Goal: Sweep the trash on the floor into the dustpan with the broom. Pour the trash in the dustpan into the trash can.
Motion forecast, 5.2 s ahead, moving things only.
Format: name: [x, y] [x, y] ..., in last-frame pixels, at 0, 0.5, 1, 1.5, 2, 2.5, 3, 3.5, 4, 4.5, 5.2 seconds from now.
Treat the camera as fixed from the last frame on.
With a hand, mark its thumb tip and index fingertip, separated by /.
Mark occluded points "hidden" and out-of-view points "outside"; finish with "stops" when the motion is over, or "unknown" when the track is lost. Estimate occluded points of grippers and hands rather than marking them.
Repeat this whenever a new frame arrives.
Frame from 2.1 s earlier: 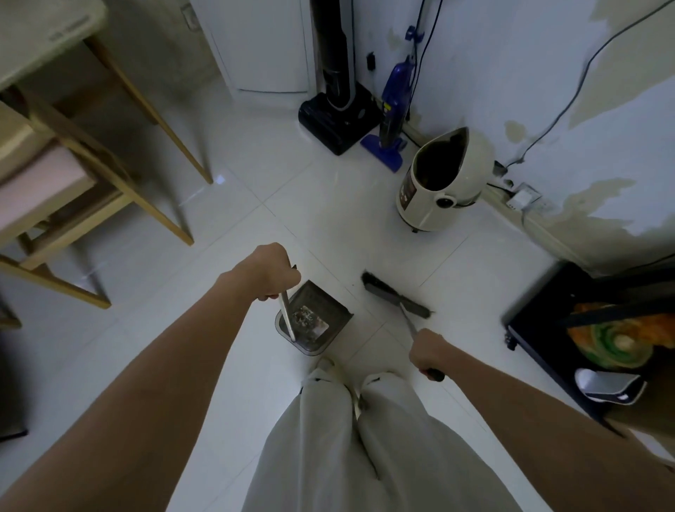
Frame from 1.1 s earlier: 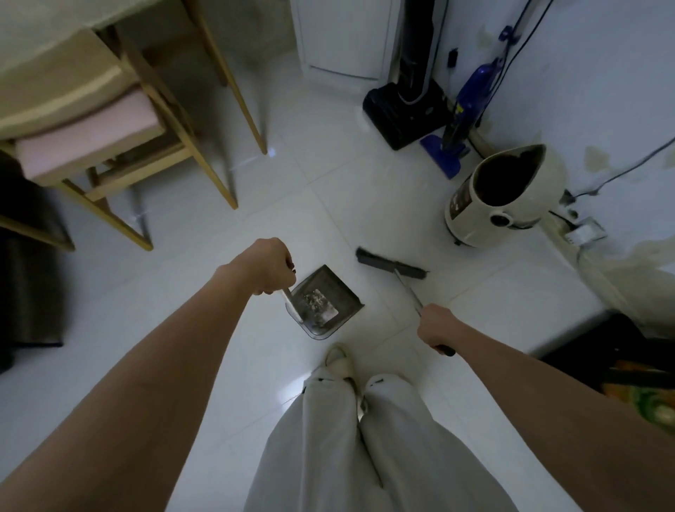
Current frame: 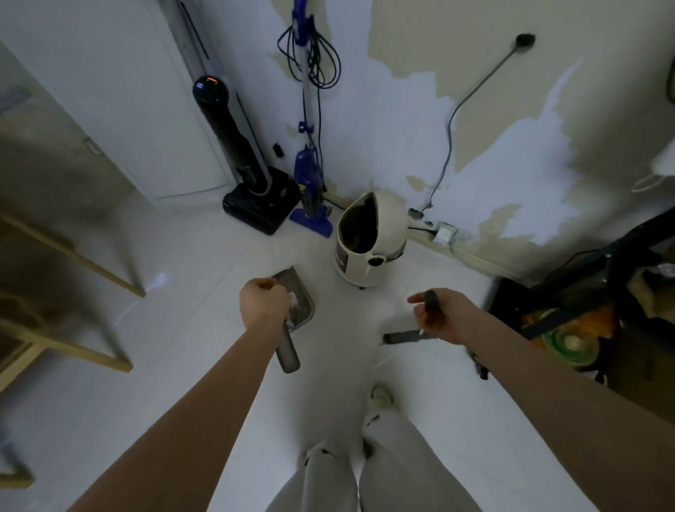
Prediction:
broom with metal handle: [413, 336] [440, 265] [444, 243] [439, 246] [393, 231] stops
long-handled gray dustpan: [295, 299] [364, 220] [370, 184] [374, 171] [321, 215] [313, 280] [275, 248] [231, 219] [223, 182] [275, 167] [315, 191]
left hand: [272, 296]/[282, 284] [349, 207]/[347, 205] [401, 149]/[389, 157] [412, 141]/[410, 147] [391, 159]/[387, 163] [310, 242]/[310, 244] [306, 229]/[306, 222] [319, 199]/[316, 193] [330, 194]/[333, 193] [338, 192]/[339, 197] [313, 184]/[314, 181]
right hand: [421, 298]/[410, 301] [468, 183]/[458, 185] [476, 136]/[466, 138] [467, 159]/[467, 158] [361, 213]/[361, 217] [344, 239]/[351, 244] [334, 166]/[336, 174] [335, 111]/[328, 130] [333, 165]/[337, 166] [348, 160]/[346, 166] [370, 187]/[373, 195]

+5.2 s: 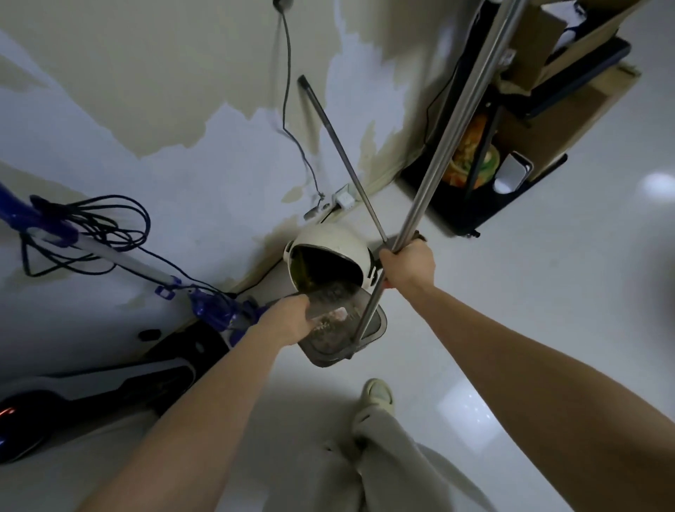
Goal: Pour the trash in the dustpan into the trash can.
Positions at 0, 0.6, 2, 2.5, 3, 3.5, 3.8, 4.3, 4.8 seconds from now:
long-handled gray dustpan: [340, 322] [292, 293] [315, 301] [301, 297] [300, 311] [300, 304] [298, 311] [298, 313] [301, 319]
left hand: [320, 319]/[309, 316] [286, 332]/[291, 284] [316, 317]/[315, 282] [302, 306]/[295, 283] [302, 321]/[296, 300] [298, 313]/[296, 290] [293, 325]/[293, 300] [295, 331]/[299, 302] [286, 348]/[293, 321]
right hand: [386, 252]/[391, 252] [403, 264]/[392, 272] [353, 303]/[347, 313] [327, 263]/[333, 272] [328, 277]/[332, 287] [335, 277]/[339, 286] [334, 282]/[336, 292] [336, 294]/[338, 303] [332, 302]/[338, 308]

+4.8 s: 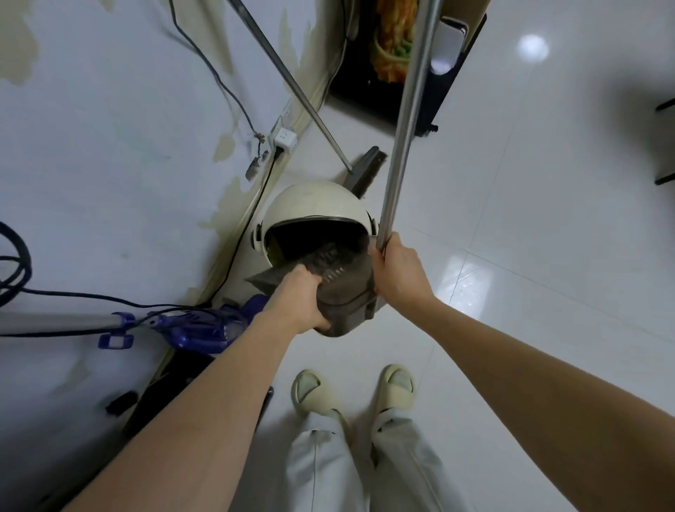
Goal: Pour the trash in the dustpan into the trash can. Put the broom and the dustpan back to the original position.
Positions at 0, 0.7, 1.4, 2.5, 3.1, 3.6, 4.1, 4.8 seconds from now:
broom with metal handle: [361, 175] [361, 175] [361, 175] [361, 175] [361, 175] [359, 179] [356, 144] [346, 38]
long-handled gray dustpan: [335, 285] [408, 344] [396, 351] [573, 239] [480, 118] [400, 67] [397, 29] outside
trash can visor lid: hidden hidden [330, 235] [385, 169] stops
left hand: [333, 329]/[321, 294] [357, 263]/[340, 261] [324, 253]/[317, 236] outside outside [274, 3]/[295, 17] outside outside
right hand: [370, 244]/[377, 249] [422, 228]/[431, 249] [411, 250]/[425, 267] [511, 165]/[542, 181] [428, 162]/[428, 167] [295, 57]/[292, 48] outside outside

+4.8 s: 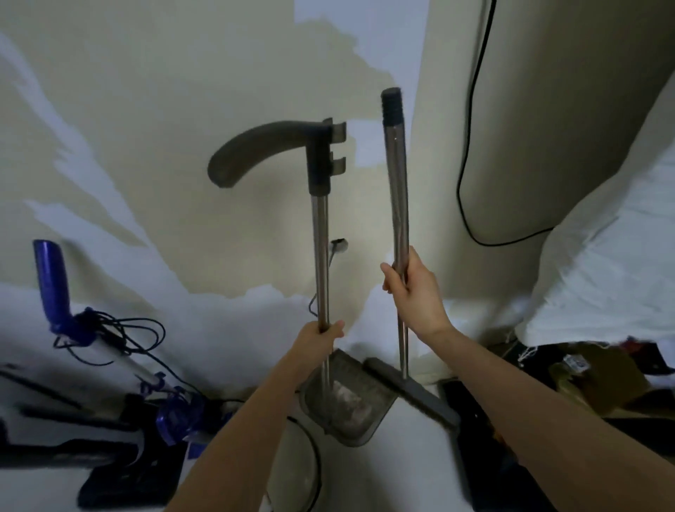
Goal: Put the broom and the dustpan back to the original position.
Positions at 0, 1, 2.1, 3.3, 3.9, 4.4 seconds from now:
broom with metal handle: [409, 389] [358, 395] [340, 429] [367, 431] [362, 411] [363, 412]
long-handled gray dustpan: [349, 399] [342, 444] [348, 448] [376, 448] [359, 420] [361, 430]
left hand: [342, 318]/[343, 331] [306, 195]/[317, 197] [373, 250]/[369, 234] [302, 368]/[296, 379] [287, 405]/[280, 413] [291, 391]/[278, 401]
right hand: [385, 263]/[392, 269] [305, 280]/[304, 271] [336, 266]/[322, 253] [364, 321]/[366, 326] [366, 344]/[369, 353] [360, 325]/[360, 327]

